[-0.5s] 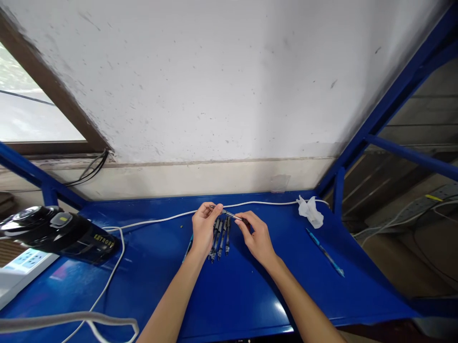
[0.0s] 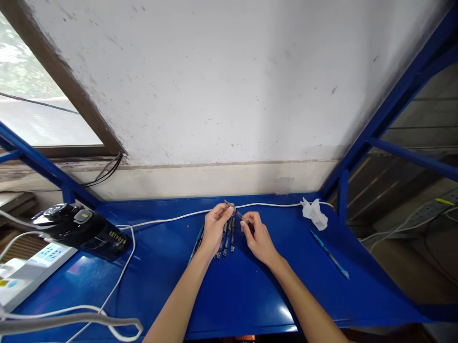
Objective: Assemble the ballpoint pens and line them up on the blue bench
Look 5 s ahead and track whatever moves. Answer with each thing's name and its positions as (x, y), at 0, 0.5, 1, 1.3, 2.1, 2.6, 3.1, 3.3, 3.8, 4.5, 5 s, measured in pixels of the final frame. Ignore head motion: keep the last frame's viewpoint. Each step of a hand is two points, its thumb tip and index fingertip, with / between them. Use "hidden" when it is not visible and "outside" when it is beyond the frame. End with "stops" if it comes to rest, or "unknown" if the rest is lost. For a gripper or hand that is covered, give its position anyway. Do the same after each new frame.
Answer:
black ballpoint pen: (233, 209) (234, 211) (233, 212) (230, 211) (216, 203) (216, 203) (219, 204) (219, 204) (235, 211) (241, 213) (242, 214)
left hand: (233, 209)/(232, 206) (233, 208)/(232, 207) (234, 208)/(230, 214) (230, 206)/(227, 213) (219, 201)/(219, 202) (218, 201)/(219, 202) (221, 202)/(221, 203) (221, 202)/(221, 204) (237, 210)/(239, 210) (242, 214)/(243, 206) (241, 214)/(242, 206)
right hand: (243, 222)/(242, 218) (243, 223)/(240, 221) (243, 224)/(239, 223) (245, 223)/(242, 222) (251, 217)/(245, 213) (251, 217)/(246, 213) (250, 218)/(245, 213) (250, 218)/(245, 213) (247, 220)/(242, 214) stops

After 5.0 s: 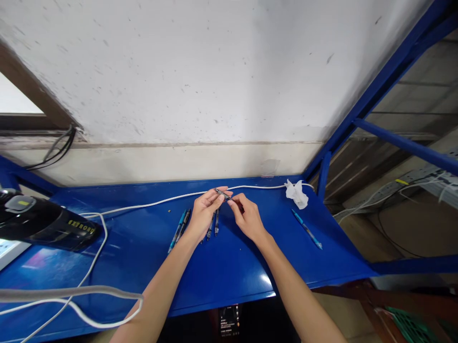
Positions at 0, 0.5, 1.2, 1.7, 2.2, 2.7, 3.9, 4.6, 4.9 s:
blue ballpoint pen: (307, 230) (307, 230) (307, 230) (307, 230) (307, 230) (307, 230) (307, 230) (310, 220) (248, 192)
black ballpoint pen: (226, 196) (225, 197) (222, 195) (218, 195) (213, 202) (214, 201) (223, 216) stops
left hand: (225, 196)/(227, 188) (223, 194)/(224, 187) (219, 193)/(220, 186) (217, 192)/(220, 183) (213, 196)/(221, 190) (215, 195)/(222, 189) (208, 186)/(204, 187) (211, 188)/(209, 188) (204, 186)/(204, 188)
right hand: (231, 202)/(230, 207) (230, 202)/(230, 206) (229, 202)/(228, 209) (220, 218)/(217, 213) (217, 229)/(203, 215) (214, 229)/(203, 216) (276, 213)/(274, 211) (296, 233)/(298, 217) (238, 217)/(241, 189)

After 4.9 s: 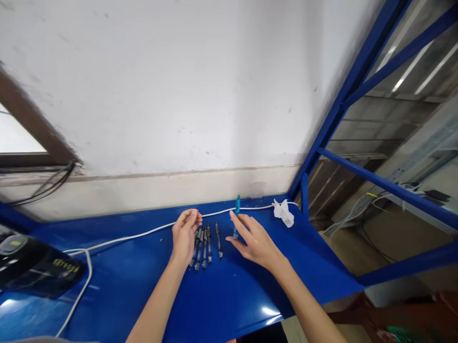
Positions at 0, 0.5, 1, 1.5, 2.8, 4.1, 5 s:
blue ballpoint pen: (237, 215) (209, 211) (210, 218) (214, 222) (216, 220) (192, 211) (210, 215)
left hand: (198, 212)/(198, 214) (192, 210)/(194, 213) (203, 212)/(206, 206) (206, 215)/(208, 210) (209, 214)/(204, 221) (190, 208)/(190, 211) (211, 215)/(209, 212)
right hand: (230, 240)/(231, 213) (208, 235)/(206, 212) (214, 234)/(203, 228) (214, 225)/(208, 226) (217, 223)/(215, 223) (223, 216)/(219, 215) (221, 221)/(220, 220)

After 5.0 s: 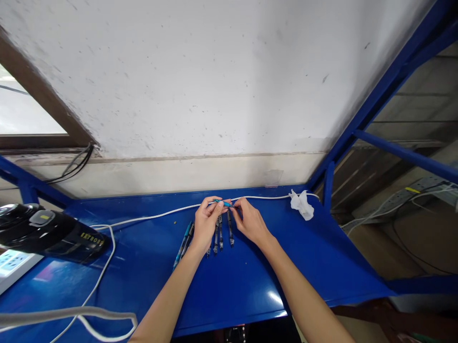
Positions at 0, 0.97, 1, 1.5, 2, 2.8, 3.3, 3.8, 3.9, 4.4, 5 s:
blue ballpoint pen: (223, 203) (228, 205) (228, 205) (230, 206) (230, 207) (230, 207) (228, 205) (257, 203) (262, 207) (269, 207) (259, 193)
left hand: (224, 203)/(222, 200) (225, 205)/(226, 202) (225, 205)/(226, 202) (225, 204)/(225, 201) (225, 204)/(225, 201) (223, 203)/(224, 201) (218, 200)/(219, 199) (210, 198)/(215, 198) (202, 195)/(209, 197) (189, 193)/(198, 196) (185, 208)/(190, 205)
right hand: (234, 210)/(233, 209) (232, 210)/(227, 208) (232, 211)/(227, 208) (231, 210)/(229, 208) (231, 210)/(230, 209) (231, 210)/(227, 210) (233, 205)/(232, 205) (269, 187)/(267, 193) (274, 188)/(272, 197) (283, 192)/(282, 203) (270, 185)/(260, 189)

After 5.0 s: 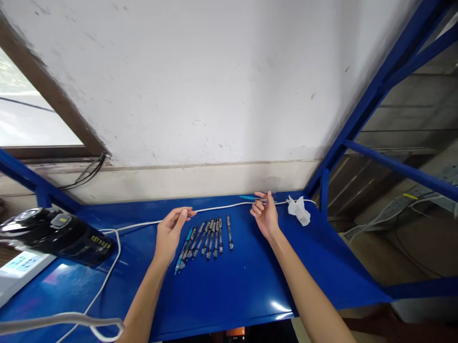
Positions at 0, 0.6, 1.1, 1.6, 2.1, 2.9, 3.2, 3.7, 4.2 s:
blue ballpoint pen: (256, 199) (234, 231) (227, 233) (224, 233) stops
blue ballpoint pen: (183, 251) (183, 251) (183, 251) (183, 251) (183, 251) (186, 232) (170, 221) (173, 221) (222, 204)
left hand: (187, 213)/(191, 210) (211, 256)/(212, 227) (212, 234)/(216, 218) (184, 219)/(184, 214) (197, 229)/(195, 222) (191, 233)/(193, 230) (184, 224)/(185, 218) (190, 226)/(190, 220) (224, 207)/(224, 205)
right hand: (267, 191)/(258, 195) (226, 245)/(227, 227) (220, 262)/(222, 230) (234, 238)/(232, 226) (248, 224)/(246, 226) unknown

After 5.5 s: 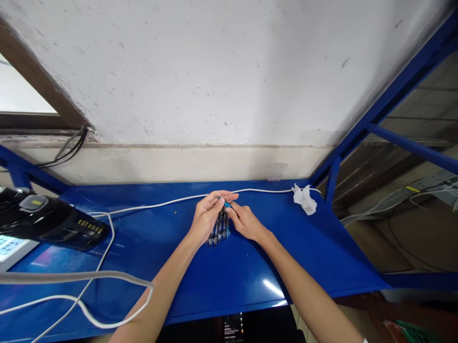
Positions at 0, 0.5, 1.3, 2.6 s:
blue ballpoint pen: (229, 206) (229, 204) (228, 201) (208, 193)
left hand: (226, 198)/(230, 195) (227, 199)/(225, 193) (227, 199)/(225, 197) (208, 187)/(208, 190)
right hand: (227, 210)/(223, 213) (226, 209)/(228, 212) (230, 206)/(227, 205) (234, 202)/(230, 200)

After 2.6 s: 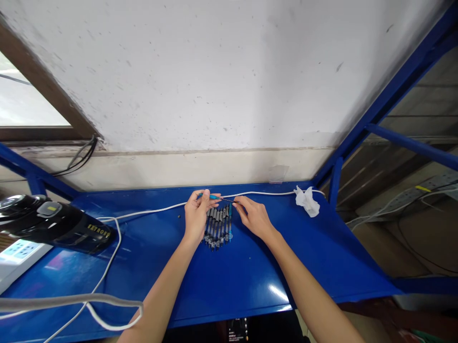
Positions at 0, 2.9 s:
blue ballpoint pen: (210, 197) (220, 204)
left hand: (209, 191)/(210, 194) (223, 207)/(225, 203)

